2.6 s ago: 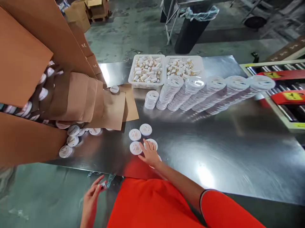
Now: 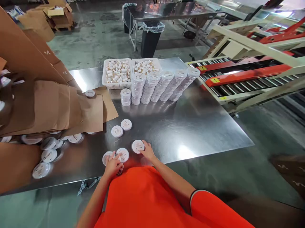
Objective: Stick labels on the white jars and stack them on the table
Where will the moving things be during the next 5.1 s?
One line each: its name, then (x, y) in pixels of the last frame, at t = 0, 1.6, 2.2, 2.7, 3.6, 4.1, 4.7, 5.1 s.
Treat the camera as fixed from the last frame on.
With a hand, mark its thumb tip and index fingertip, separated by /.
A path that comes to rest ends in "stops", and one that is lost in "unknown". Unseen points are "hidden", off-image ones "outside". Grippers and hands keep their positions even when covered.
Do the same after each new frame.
round white jar: (138, 146) (133, 150) stops
round white jar: (126, 125) (145, 148) stops
round white jar: (117, 131) (117, 131) (126, 128) (158, 143) stops
short strip of labels: (120, 170) (104, 178) (101, 188) (108, 182) (148, 162) (152, 168) (149, 169) (159, 163)
left hand: (121, 164)/(120, 169) (104, 173)/(104, 179) (98, 187)/(102, 190) (106, 180)/(105, 180) (147, 159)/(148, 164) (151, 167)/(148, 168) (147, 166)/(148, 173) (159, 160)/(159, 166)
right hand: (141, 150)/(140, 140) (144, 138)/(151, 136) (128, 133)/(125, 125) (165, 150)/(153, 141) (156, 160)/(148, 151) (153, 166)/(152, 163) (162, 141)/(161, 144) (161, 144)/(163, 148)

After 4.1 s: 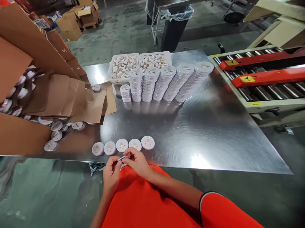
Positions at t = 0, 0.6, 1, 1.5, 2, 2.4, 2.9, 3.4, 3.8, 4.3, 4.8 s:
short strip of labels: (122, 162) (124, 163) (140, 161) (145, 160) (145, 160) (143, 155) (130, 155) (131, 157) (135, 160) (135, 160) (132, 157)
left hand: (121, 160)/(120, 161) (122, 160)/(122, 167) (141, 158)/(139, 164) (147, 158)/(146, 160) (147, 157)/(147, 161) (143, 150)/(143, 156) (131, 153)/(130, 151) (130, 152)/(128, 159) (134, 157)/(133, 162) (134, 157)/(133, 163) (132, 154)/(132, 159)
right hand: (122, 160)/(124, 157) (145, 141)/(144, 143) (152, 145)/(153, 149) (152, 144)/(153, 148) (150, 145)/(152, 146) (154, 143)/(154, 142) (131, 152)/(131, 150) (135, 147)/(135, 150) (139, 147)/(139, 149) (139, 146)/(139, 149) (141, 145)/(140, 144)

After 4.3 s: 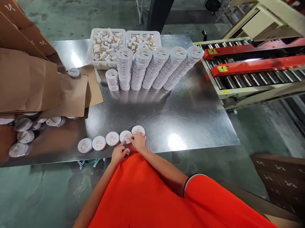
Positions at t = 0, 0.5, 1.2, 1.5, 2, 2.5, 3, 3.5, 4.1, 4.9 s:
short strip of labels: (127, 152) (125, 149) (115, 154) (115, 153) (117, 152) (116, 153) (105, 153) (89, 159) (89, 158) (101, 158)
left hand: (127, 149)/(126, 155) (125, 147)/(124, 152) (115, 151)/(115, 150) (112, 149)/(112, 157) (115, 150)/(116, 155) (115, 150)/(115, 155) (100, 149)/(104, 146) (91, 157)/(91, 160) (89, 156)/(85, 164) (101, 156)/(100, 162)
right hand: (130, 138)/(131, 140) (132, 136)/(132, 135) (114, 151)/(117, 149) (115, 145)/(116, 146) (118, 137)/(118, 140) (116, 139)/(118, 136) (108, 142)/(108, 142) (89, 156)/(92, 153) (90, 154)/(93, 154) (104, 140)/(104, 142)

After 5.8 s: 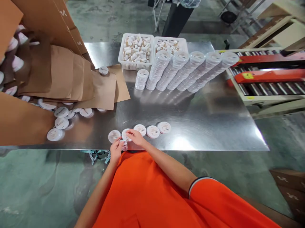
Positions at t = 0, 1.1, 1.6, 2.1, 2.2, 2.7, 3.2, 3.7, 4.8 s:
long blue strip of labels: hidden hidden (119, 145) (119, 145) (117, 144) (93, 179) (95, 166) (90, 163) (106, 160)
left hand: (122, 141)/(124, 147) (103, 174)/(107, 177) unknown
right hand: (127, 135)/(125, 134) (124, 157)/(124, 157) unknown

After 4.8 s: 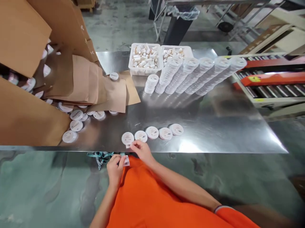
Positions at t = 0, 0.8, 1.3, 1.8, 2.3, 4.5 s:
long blue strip of labels: (125, 161) (115, 158) (114, 159) (114, 159) hidden (120, 167)
left hand: (123, 156)/(124, 164) (129, 154)/(130, 156) (129, 154)/(129, 155) (129, 153)/(129, 155) (129, 150)/(127, 154) (117, 170)/(120, 176)
right hand: (131, 145)/(131, 148) (132, 139)/(132, 141) (132, 138)/(132, 141) (129, 139)/(134, 136) (142, 135)/(141, 135) (130, 144)/(127, 135)

